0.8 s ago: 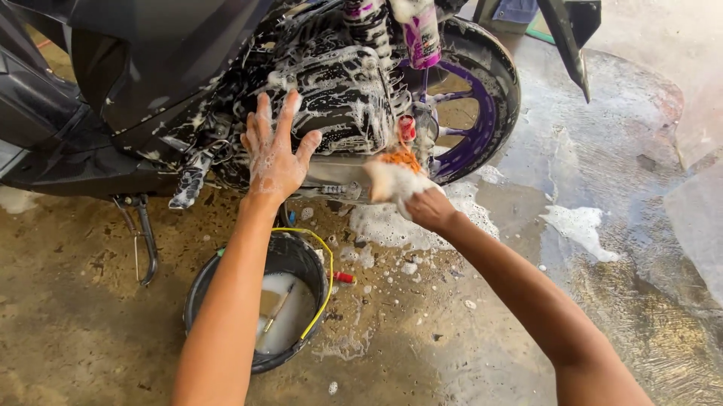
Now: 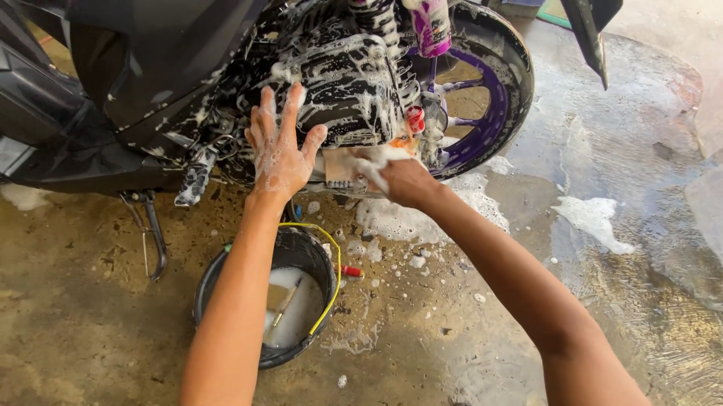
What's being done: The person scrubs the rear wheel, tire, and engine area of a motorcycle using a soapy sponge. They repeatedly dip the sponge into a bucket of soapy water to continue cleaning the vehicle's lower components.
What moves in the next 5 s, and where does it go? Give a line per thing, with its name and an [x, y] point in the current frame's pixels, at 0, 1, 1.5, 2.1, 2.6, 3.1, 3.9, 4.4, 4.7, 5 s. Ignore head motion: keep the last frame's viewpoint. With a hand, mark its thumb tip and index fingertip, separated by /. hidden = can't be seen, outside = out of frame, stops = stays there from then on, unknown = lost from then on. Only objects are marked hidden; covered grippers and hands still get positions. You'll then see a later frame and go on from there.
orange soapy wash sponge: [367, 165] [425, 166] [415, 162] [375, 163] [364, 171] [348, 178] [364, 169] [368, 166] [348, 171] [338, 184]
left hand: [320, 124]/[295, 82] [319, 123]/[296, 84] [320, 128]/[288, 86] [298, 138]/[285, 87] stops
right hand: [355, 165]/[366, 177] [425, 168]/[415, 165] [406, 166]/[398, 179] [379, 178]/[372, 168] [358, 168]/[358, 172] [351, 190]/[337, 179] [342, 183]/[355, 175] [360, 169]/[365, 178] [322, 198]/[325, 179] [350, 179]/[347, 172]

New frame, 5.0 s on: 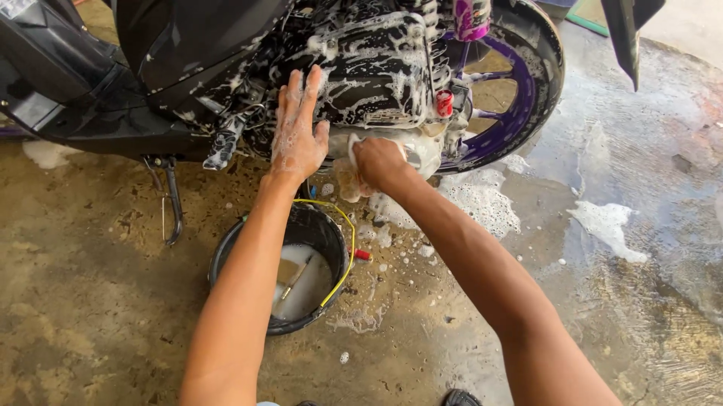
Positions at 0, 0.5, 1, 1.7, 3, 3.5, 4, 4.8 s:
orange soapy wash sponge: [355, 174] [362, 172] [400, 120] [397, 88] [323, 83] [308, 91] [306, 96] [345, 73]
left hand: [319, 123]/[313, 70] [317, 123]/[298, 80] [315, 115]/[296, 92] [386, 119]/[385, 77] [341, 87]/[350, 85] [341, 85]/[325, 76] [361, 131]/[331, 103] [393, 73]/[395, 59]
right hand: [367, 169]/[364, 162] [377, 169]/[380, 164] [403, 114]/[394, 114] [412, 119]/[416, 87] [435, 121]/[437, 122] [425, 125]/[436, 102] [424, 134]/[444, 95] [452, 104]/[449, 94]

